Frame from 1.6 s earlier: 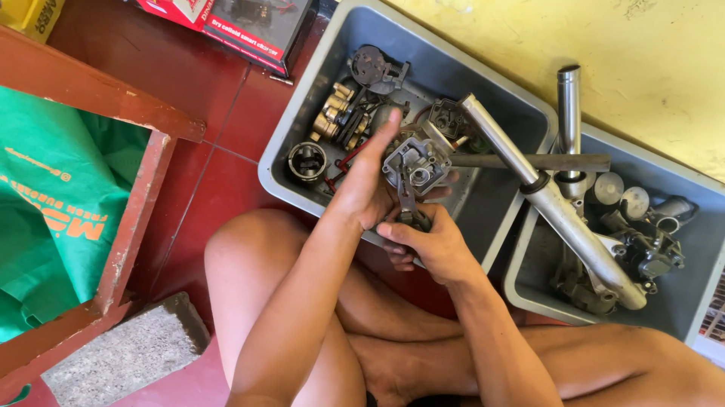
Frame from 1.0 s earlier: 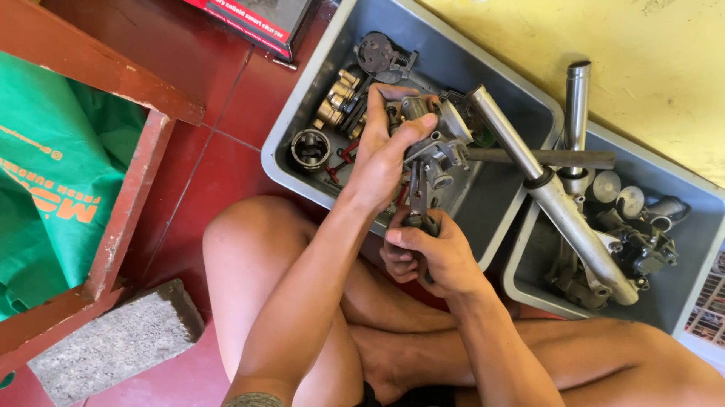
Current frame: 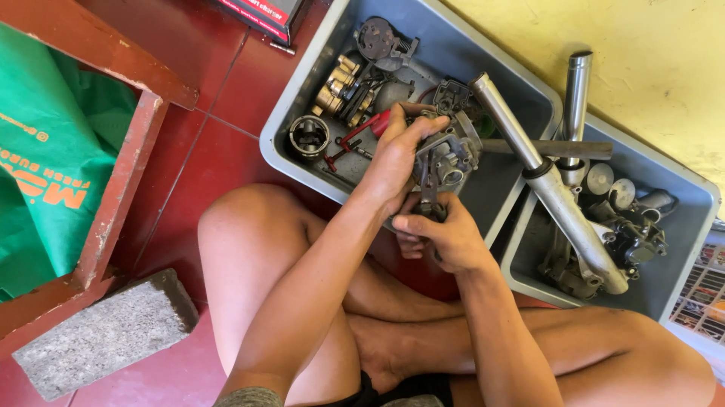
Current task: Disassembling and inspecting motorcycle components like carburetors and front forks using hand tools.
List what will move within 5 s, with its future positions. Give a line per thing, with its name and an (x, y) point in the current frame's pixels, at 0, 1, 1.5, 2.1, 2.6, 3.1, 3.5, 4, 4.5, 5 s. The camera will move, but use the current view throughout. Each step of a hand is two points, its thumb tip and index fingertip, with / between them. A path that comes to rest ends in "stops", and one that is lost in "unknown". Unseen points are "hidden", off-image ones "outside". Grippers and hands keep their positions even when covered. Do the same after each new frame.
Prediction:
gray metal carburetor: (444, 153) (406, 115) (401, 162) (386, 164) stops
dark-handled pliers: (429, 203) (459, 217) (452, 192) (426, 189) (421, 177) (432, 152) (435, 144) (435, 168) (421, 201) (421, 201)
wooden-handled hammer: (523, 147) (523, 147) (523, 147) (523, 147) (523, 147) (523, 147) (523, 147) (523, 147) (505, 146) (512, 125)
small metal pin: hidden hidden hidden (415, 141) (421, 132) (389, 96) (412, 102) hidden hidden hidden
left hand: (445, 119)/(428, 109) (397, 96)/(389, 79) (432, 124)/(448, 125) (417, 125)/(424, 135) (417, 119)/(427, 126) (380, 95)/(386, 85) (402, 115)/(397, 100) (374, 117)/(383, 122) (350, 112)/(362, 129) (365, 121)/(371, 121)
right hand: (398, 217)/(405, 222) (435, 238)/(440, 239) (423, 192)/(436, 206) (401, 190)/(423, 197) (398, 179)/(401, 163) (423, 174)/(440, 143) (426, 167)/(446, 139) (441, 158)/(436, 151) (447, 168)/(450, 148) (460, 162)/(466, 149)

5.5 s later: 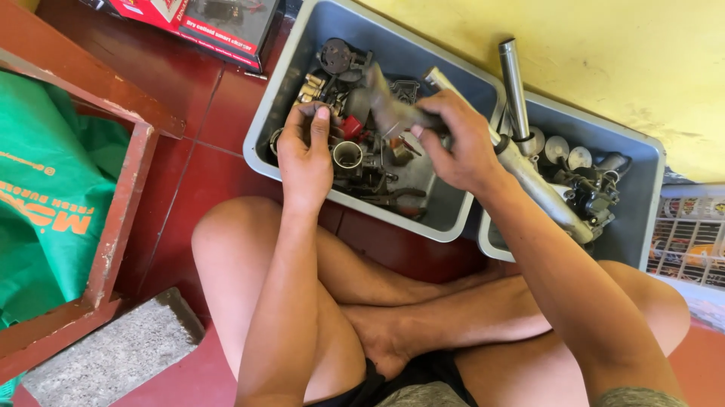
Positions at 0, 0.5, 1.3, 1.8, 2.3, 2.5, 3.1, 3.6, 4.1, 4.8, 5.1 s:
wooden-handled hammer: (417, 115) (639, 127) (576, 194) (598, 198) (576, 192) (574, 192) (577, 194) (578, 193) (577, 193) (578, 194) (593, 191)
small metal pin: hidden (447, 152) (525, 156) (515, 156) (513, 157) (511, 158) (511, 157) (511, 157) (513, 156) stops
left hand: (319, 110)/(332, 114) (444, 158)/(437, 146) (514, 155)/(518, 153) (502, 156)/(506, 151) stops
right hand: (414, 125)/(419, 113) (619, 161)/(610, 144) (556, 210)/(555, 199) (570, 215)/(579, 191) (553, 223)/(569, 188) (552, 223)/(566, 187) (552, 223)/(568, 189) (553, 225)/(568, 189) (552, 225)/(568, 189) (552, 223)/(568, 188) (561, 222)/(586, 188)

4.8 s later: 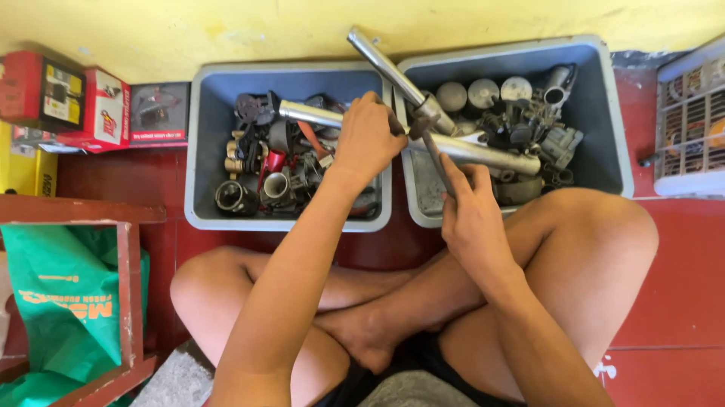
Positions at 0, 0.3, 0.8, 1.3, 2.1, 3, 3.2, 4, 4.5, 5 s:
wooden-handled hammer: (436, 158) (445, 150) (434, 158) (468, 152) (444, 155) (434, 157) (443, 153) (442, 150) (436, 150) (434, 155)
left hand: (401, 139)/(396, 134) (401, 139)/(398, 133) (400, 137)/(397, 132) (388, 155)/(383, 150) (398, 139)/(395, 135) stops
right hand: (446, 190)/(443, 151) (452, 186)/(454, 146) (448, 195)/(442, 153) (465, 185)/(480, 142) (455, 194)/(451, 153) (448, 195)/(441, 153) (450, 189)/(448, 147) (448, 189)/(446, 147) (449, 187)/(444, 147) (446, 192)/(440, 151)

